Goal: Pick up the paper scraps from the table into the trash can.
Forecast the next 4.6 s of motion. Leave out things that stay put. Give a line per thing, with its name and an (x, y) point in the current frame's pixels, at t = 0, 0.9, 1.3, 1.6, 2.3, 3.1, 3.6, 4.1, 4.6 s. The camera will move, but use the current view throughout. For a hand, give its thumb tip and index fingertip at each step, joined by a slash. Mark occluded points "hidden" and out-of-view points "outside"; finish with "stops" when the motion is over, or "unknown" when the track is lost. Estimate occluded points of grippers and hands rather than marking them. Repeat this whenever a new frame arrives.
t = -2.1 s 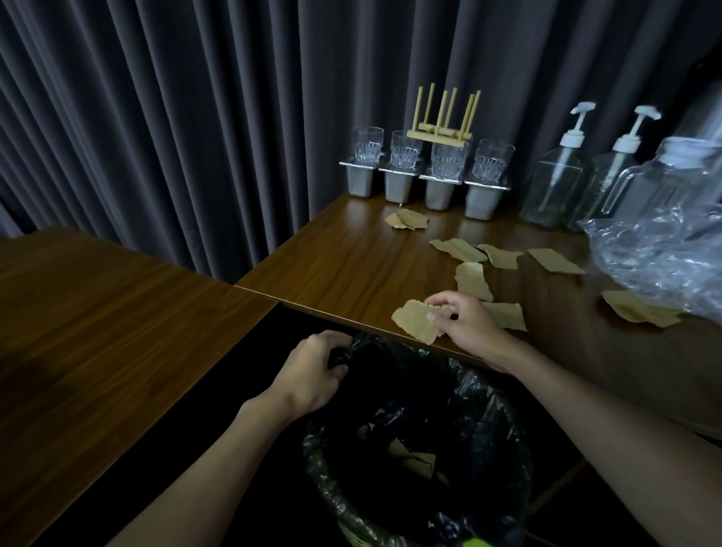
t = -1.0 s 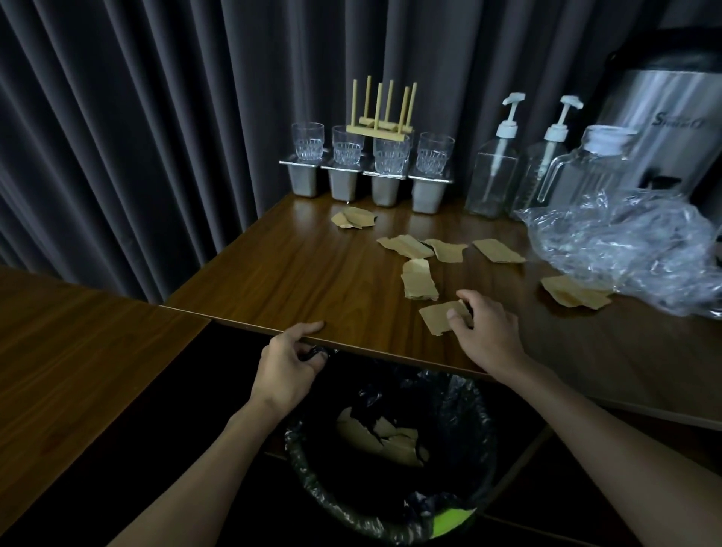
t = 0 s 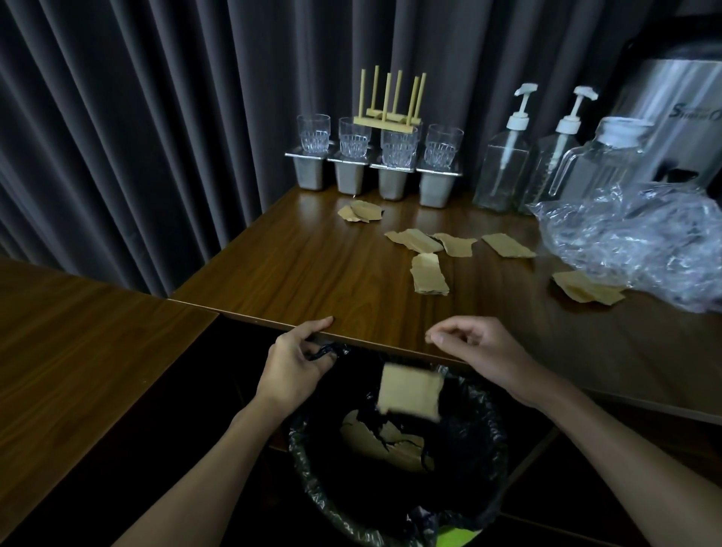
trash can with black liner: (398, 448) (375, 447) (384, 446) (393, 444) (391, 440) (389, 453) (386, 461) (378, 434) (370, 426)
brown paper scrap: (430, 279) (432, 292) (428, 294) (434, 295) (441, 298) hidden hidden hidden hidden
brown paper scrap: (425, 263) (426, 275) (422, 279) (415, 277) (409, 290) (422, 304) (418, 311) (347, 421) (347, 421)
left hand: (333, 356)/(330, 316) (330, 358)/(322, 319) (326, 352)/(322, 322) (328, 351)/(323, 324) (326, 350)/(323, 325) (326, 360)/(320, 320) (332, 371)/(318, 333) (313, 320)/(315, 312) (326, 314)/(326, 317)
right hand: (433, 336)/(424, 335) (425, 303)/(429, 291) (426, 301)/(427, 285) (426, 307)/(437, 273) (453, 287)/(450, 287) (435, 316)/(441, 317) (430, 320)/(421, 314) (428, 309)/(431, 296) (418, 278)/(426, 256)

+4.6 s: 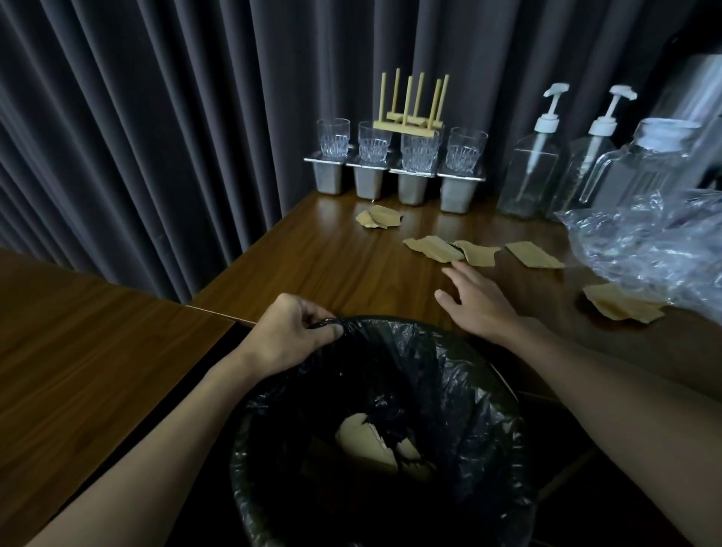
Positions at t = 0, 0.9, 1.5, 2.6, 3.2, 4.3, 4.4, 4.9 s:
trash can with black liner: (384, 445) (389, 446) (377, 457) (302, 445) (289, 414) (377, 476) (399, 482) (438, 487)
brown paper scrap: (434, 248) (430, 249) (428, 297) (426, 517) stops
brown paper scrap: (385, 215) (385, 215) (385, 215) (385, 215) (375, 215) (422, 298) (442, 303) (482, 288)
brown paper scrap: (367, 220) (367, 220) (367, 220) (367, 220) (367, 220) (438, 320) (458, 323) (505, 350)
left hand: (341, 327)/(341, 330) (360, 331)/(345, 343) (363, 341)/(342, 353) (310, 330)/(298, 337) (309, 326)/(300, 332) (356, 342)/(332, 360) (369, 343)/(346, 358) (405, 351)/(384, 366)
right hand: (437, 289)/(445, 265) (428, 275)/(435, 254) (429, 300)/(439, 278) (383, 282)/(388, 264) (360, 237)/(370, 221) (429, 319)/(444, 316) (445, 323)/(460, 310) (513, 295)/(516, 298)

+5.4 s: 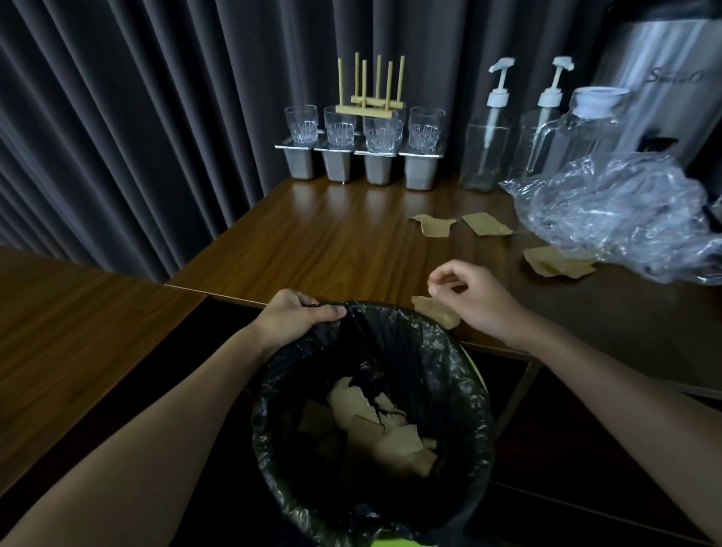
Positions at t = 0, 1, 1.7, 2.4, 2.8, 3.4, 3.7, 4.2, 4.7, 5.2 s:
trash can with black liner: (373, 426) (361, 423) (373, 407) (375, 403) (370, 409) (374, 412) (375, 412) (370, 411) (368, 403) (369, 409)
brown paper scrap: (435, 311) (405, 312) hidden hidden hidden hidden hidden hidden hidden hidden
brown paper scrap: (434, 226) (434, 226) (434, 226) (412, 235) (412, 261) (419, 273) (427, 274) hidden hidden hidden
brown paper scrap: (486, 224) (486, 224) (486, 224) (486, 224) (486, 224) (486, 224) (486, 224) (486, 224) (484, 222) (450, 242)
left hand: (347, 311)/(331, 325) (353, 312)/(335, 318) (363, 301)/(349, 311) (365, 302)/(346, 312) (367, 303)/(342, 313) (367, 305)/(340, 315) (365, 306)/(345, 310) (365, 303)/(346, 301) (366, 304)/(351, 289) (370, 303)/(350, 296)
right hand: (429, 288)/(426, 283) (416, 299)/(412, 288) (421, 256)/(432, 235) (409, 258)/(416, 235) (412, 273)/(414, 273) (421, 283)/(423, 271) (437, 275)/(443, 250) (440, 276)/(444, 262) (457, 241)/(472, 221) (440, 259)/(450, 239)

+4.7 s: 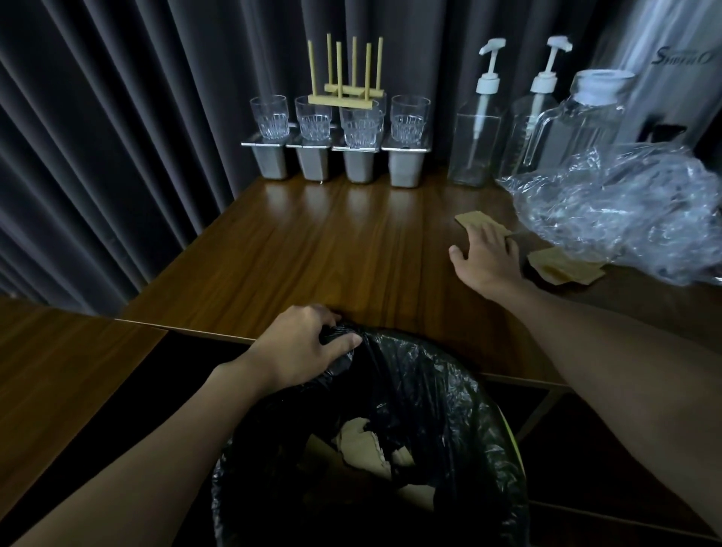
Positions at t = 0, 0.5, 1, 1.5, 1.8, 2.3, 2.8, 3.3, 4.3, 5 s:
trash can with black liner: (370, 451) (372, 459) (351, 473) (466, 486) (477, 493) (464, 488) (463, 486) (466, 481) (464, 477) (465, 470)
brown paper scrap: (481, 223) (447, 249) (440, 292) (484, 314) (509, 323) (520, 353) (490, 514) stops
folded brown paper scrap: (566, 267) (566, 267) (566, 267) (566, 267) (566, 267) (566, 267) (566, 267) (524, 304) (566, 334) (566, 334)
crumpled clear plastic wrap: (620, 211) (620, 211) (620, 211) (620, 211) (620, 211) (620, 211) (620, 211) (570, 227) (549, 238) (533, 255)
left hand: (360, 333)/(340, 311) (365, 333)/(339, 319) (375, 338)/(350, 345) (429, 343)/(407, 353) (437, 347)/(417, 346) (442, 348)/(419, 353) (442, 344)/(419, 351) (440, 345)/(415, 354) stops
right hand: (453, 246)/(468, 223) (438, 270)/(447, 245) (451, 299)/(445, 290) (488, 315)/(493, 296) (515, 311)/(523, 315) (537, 332)/(530, 336) (559, 298)/(566, 269) (529, 316)/(521, 298) (521, 263)/(586, 206) (504, 267)/(542, 220)

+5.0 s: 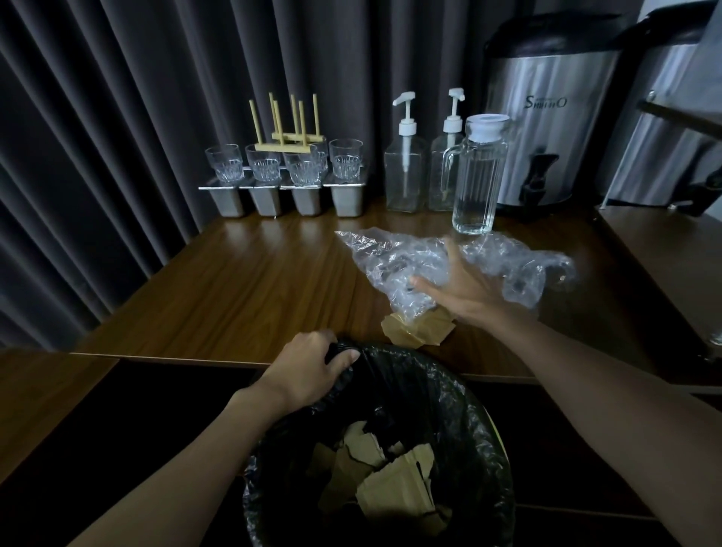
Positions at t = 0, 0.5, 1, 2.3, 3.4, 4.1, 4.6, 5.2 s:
trash can with black liner: (379, 457) (378, 457) (367, 466) (348, 490) (346, 489) (348, 491) (341, 501) outside
folded brown paper scrap: (417, 328) (417, 328) (460, 339) hidden hidden (427, 411) (262, 517) (262, 517)
crumpled clear plastic wrap: (451, 268) (447, 276) (453, 267) (335, 439) (360, 473) (366, 469) outside outside
left hand: (355, 348)/(335, 361) (355, 349)/(336, 363) (352, 346)/(332, 358) (340, 344)/(317, 361) (342, 344)/(318, 361) (341, 348)/(319, 362) (335, 361)/(317, 373) (277, 454)/(246, 435)
right hand: (410, 279)/(443, 238) (428, 305)/(435, 267) (473, 282)/(465, 241) (235, 544)/(221, 447) (318, 459)/(333, 406) (317, 502)/(318, 416) (412, 408)/(416, 364) (420, 432)/(413, 429)

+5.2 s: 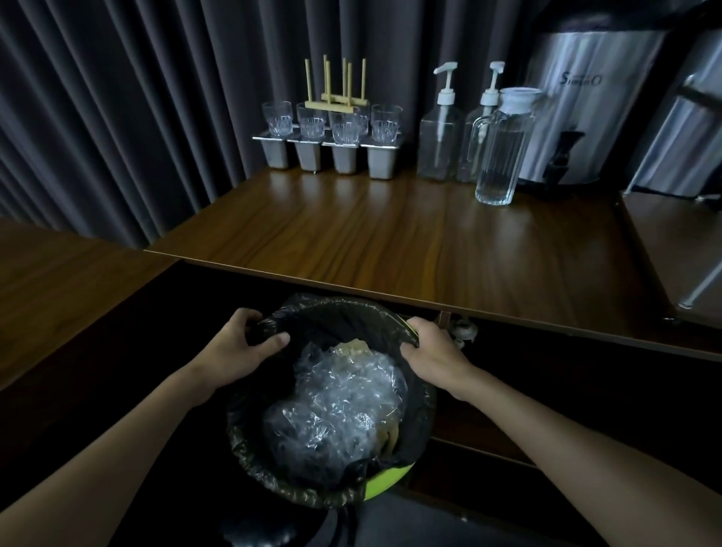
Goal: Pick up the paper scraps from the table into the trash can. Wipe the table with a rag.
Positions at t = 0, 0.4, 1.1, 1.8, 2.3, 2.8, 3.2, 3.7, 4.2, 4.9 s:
trash can with black liner: (333, 401) (297, 408) (254, 446) (245, 444) (244, 452) (227, 455) (227, 455) (227, 455) hidden hidden
left hand: (288, 332)/(267, 318) (229, 392)/(223, 390) (191, 449)/(181, 442) (177, 469)/(175, 457) (198, 476)/(175, 461) (161, 429)/(141, 410) (6, 342)/(7, 336) outside outside outside
right hand: (403, 341)/(398, 339) (363, 352)/(361, 352) (312, 395)/(314, 385) (307, 409)/(299, 390) (305, 423)/(309, 391) (270, 389)/(274, 361) (110, 313)/(102, 302) outside outside outside

